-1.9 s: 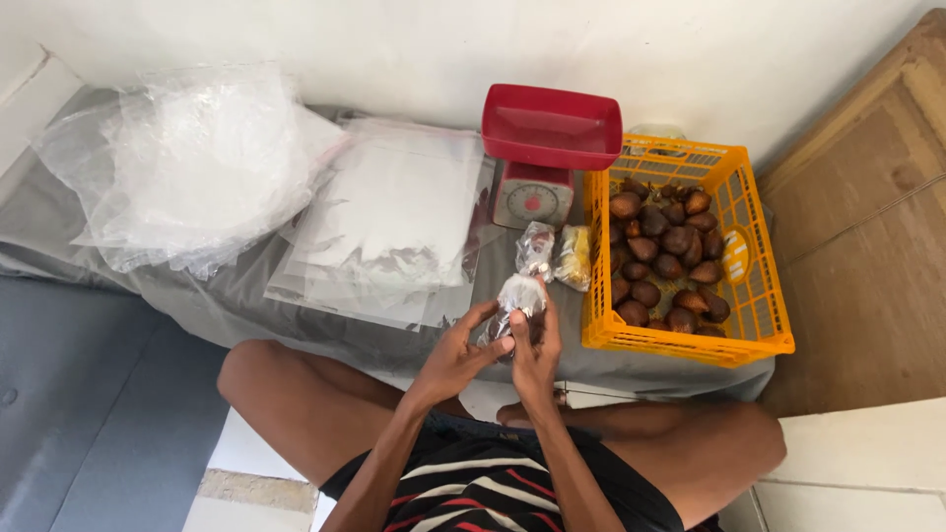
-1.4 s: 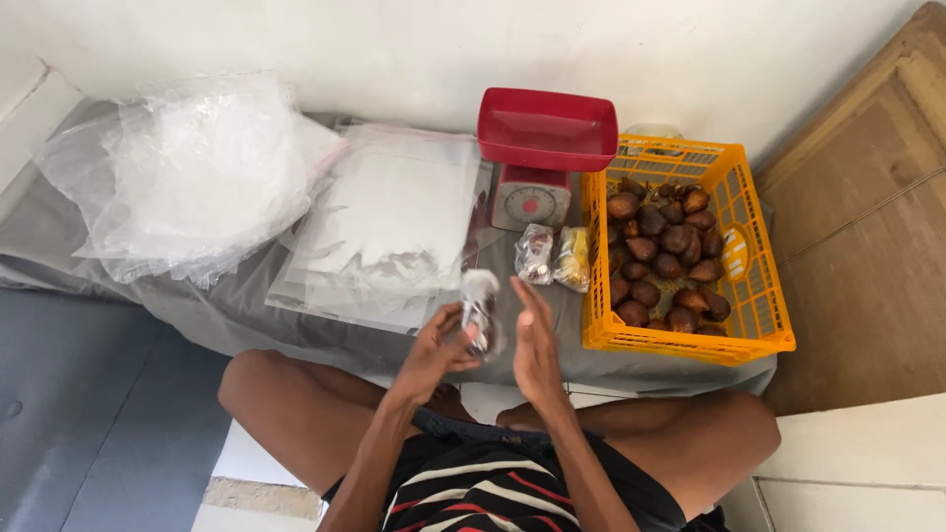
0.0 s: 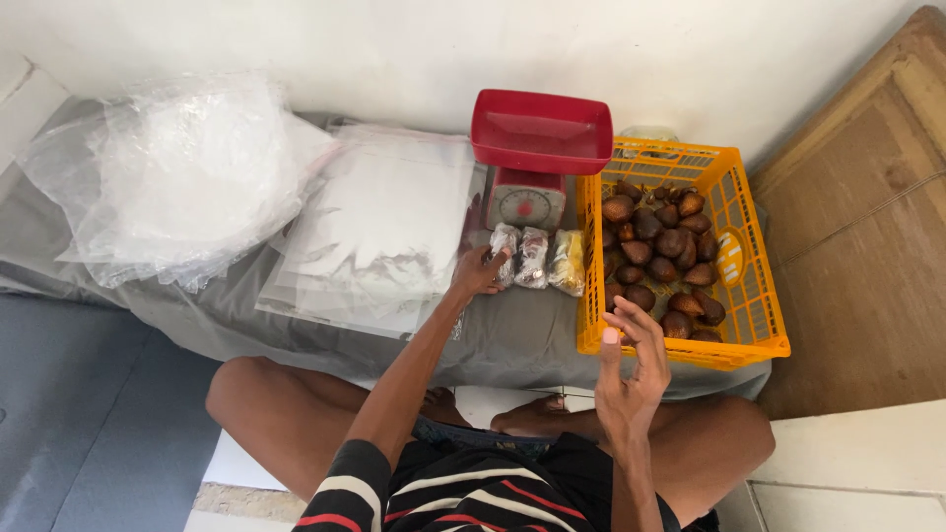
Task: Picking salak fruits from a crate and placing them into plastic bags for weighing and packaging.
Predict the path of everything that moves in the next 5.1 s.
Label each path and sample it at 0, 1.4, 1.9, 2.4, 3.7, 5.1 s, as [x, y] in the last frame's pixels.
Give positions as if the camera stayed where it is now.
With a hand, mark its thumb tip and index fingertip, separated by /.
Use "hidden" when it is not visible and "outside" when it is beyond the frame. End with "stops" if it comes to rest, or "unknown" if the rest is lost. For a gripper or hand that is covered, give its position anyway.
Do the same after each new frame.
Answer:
left hand: [508, 250]/[496, 254] [493, 279]/[496, 236] [492, 276]/[502, 236] [526, 255]/[545, 240] [611, 317]/[612, 295] [656, 296]/[666, 255]
right hand: [613, 333]/[603, 318] [734, 304]/[732, 293] [773, 280]/[783, 266] [642, 305]/[641, 296] [613, 313]/[639, 304] [653, 272]/[673, 282]

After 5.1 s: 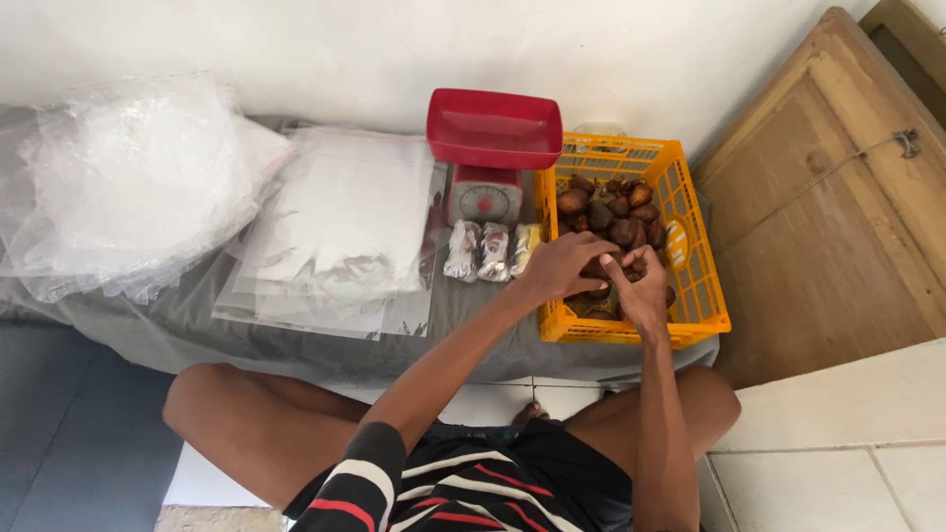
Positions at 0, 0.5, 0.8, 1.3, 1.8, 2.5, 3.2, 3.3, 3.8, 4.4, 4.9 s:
brown salak fruit: [599, 267] [556, 146] [485, 89] [479, 128] [486, 128] [478, 134] [477, 131] [481, 135] [479, 131] hidden hidden
left hand: [610, 282]/[617, 243] [567, 169]/[567, 130] [500, 98]/[479, 86] [489, 133]/[473, 113] [490, 137]/[483, 116] [491, 139]/[475, 124] [478, 119]/[470, 121] [486, 127]/[475, 128] [488, 124]/[464, 116] [512, 122]/[506, 117] [524, 107]/[528, 98]
right hand: [607, 259]/[625, 269] [630, 252]/[624, 266] [618, 259]/[621, 266] [616, 260]/[616, 271] [610, 264]/[611, 276] [607, 263]/[610, 272] [606, 263]/[608, 271] [606, 263]/[609, 271] [603, 271]/[609, 270] [564, 299]/[576, 310] [552, 319]/[560, 303]

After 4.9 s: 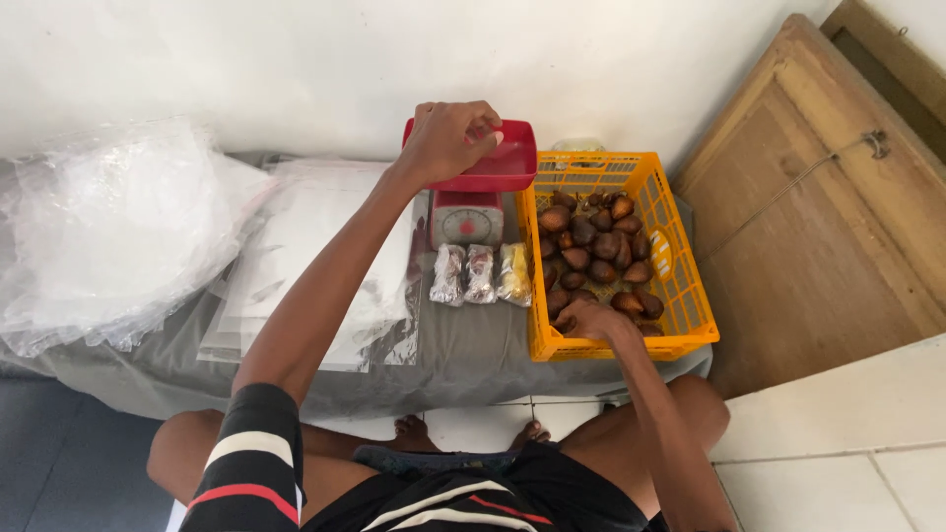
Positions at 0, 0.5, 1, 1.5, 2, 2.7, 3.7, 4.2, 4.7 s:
brown salak fruit: hidden hidden [574, 305] [601, 269] [604, 266] [563, 167] [513, 168] [502, 165] [502, 165]
left hand: [496, 136]/[499, 127] [482, 139]/[486, 131] [510, 172]/[514, 158] [557, 252]/[560, 233] [611, 283]/[607, 252] [575, 189]/[567, 161] [525, 169]/[499, 145] [521, 138]/[485, 140] [337, 196]/[315, 173]
right hand: [544, 340]/[552, 322] [559, 325]/[570, 315] [557, 303]/[567, 295] [593, 280]/[620, 274] [603, 281]/[639, 255] [596, 281]/[641, 250] [604, 280]/[611, 267] [606, 279]/[609, 274] [601, 280]/[602, 279]

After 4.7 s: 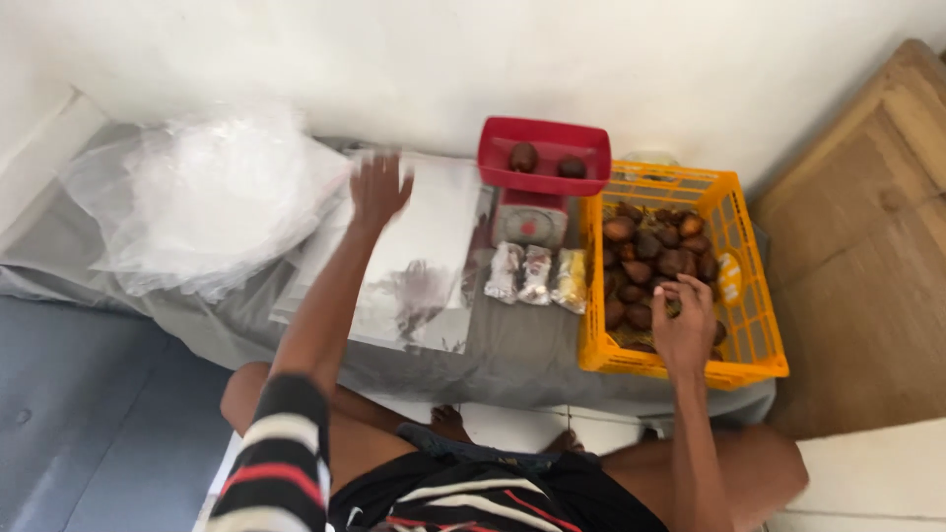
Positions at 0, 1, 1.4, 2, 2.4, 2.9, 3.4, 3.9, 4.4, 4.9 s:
empty clear plastic bag: hidden hidden [225, 182] [348, 228] [444, 318] [447, 331] [420, 289] [403, 319] [426, 339] [401, 306]
left hand: [412, 177]/[395, 154] [284, 231]/[271, 232] [198, 166]/[209, 171] [415, 315]/[424, 294] [495, 388]/[494, 390] [470, 427]/[471, 423] [296, 367]/[309, 361] [228, 296]/[250, 241] [381, 378]/[364, 350] [392, 379]/[356, 327]
right hand: [662, 292]/[663, 290] [656, 288]/[659, 289] [653, 290]/[658, 288] [630, 294]/[627, 292] [498, 303]/[520, 279] [519, 268]/[538, 257] [534, 310]/[539, 309] [436, 376]/[433, 378] [386, 430]/[409, 443] [430, 364]/[428, 333]

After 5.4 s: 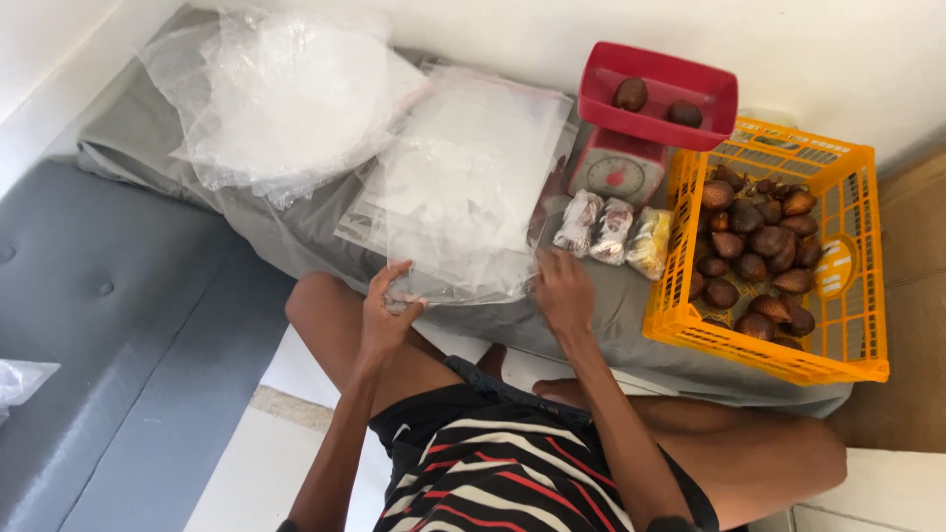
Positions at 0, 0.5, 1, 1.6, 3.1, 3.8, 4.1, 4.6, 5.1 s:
empty clear plastic bag: [461, 236] [504, 221] [503, 232] [505, 238] [498, 271] [493, 242] [501, 242] [493, 268] [497, 295]
left hand: [429, 301]/[411, 262] [426, 251]/[425, 227] [416, 256]/[411, 243] [419, 264]/[422, 245] [404, 290]/[402, 292] [409, 271]/[398, 252] [432, 275]/[424, 261] [430, 267]/[440, 261] [409, 276]/[424, 283]
right hand: [541, 272]/[540, 252] [593, 248]/[598, 236] [589, 265]/[598, 258] [591, 271]/[592, 256] [580, 317]/[588, 298] [573, 277]/[599, 256] [579, 280]/[585, 268] [553, 282]/[557, 263] [584, 302]/[573, 298]

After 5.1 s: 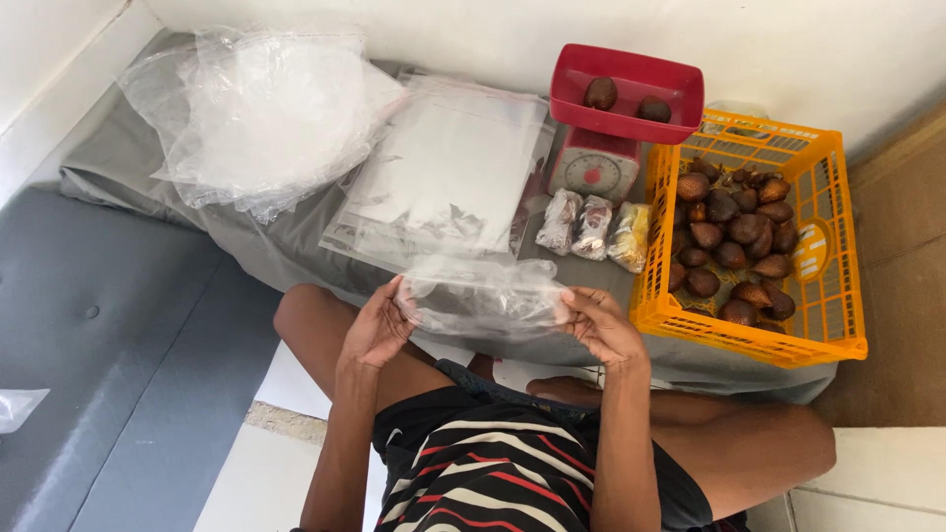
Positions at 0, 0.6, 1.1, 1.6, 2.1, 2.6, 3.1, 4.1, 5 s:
empty clear plastic bag: [482, 296] [460, 243] [470, 279] [471, 273] [475, 262] [474, 257] [477, 265] [473, 283] [464, 288]
left hand: [394, 281]/[409, 287] [386, 263]/[392, 292] [403, 284]/[419, 273] [398, 287]/[404, 255] [409, 288]/[406, 252] [413, 279]/[402, 259] [409, 276]/[404, 262] [378, 272]/[386, 274] [403, 290]/[394, 268]
right hand: [568, 298]/[558, 294] [540, 267]/[539, 274] [538, 292]/[531, 276] [531, 284]/[553, 254] [543, 288]/[543, 258] [544, 277]/[550, 257] [555, 271]/[558, 257] [573, 285]/[559, 279] [532, 292]/[514, 282]

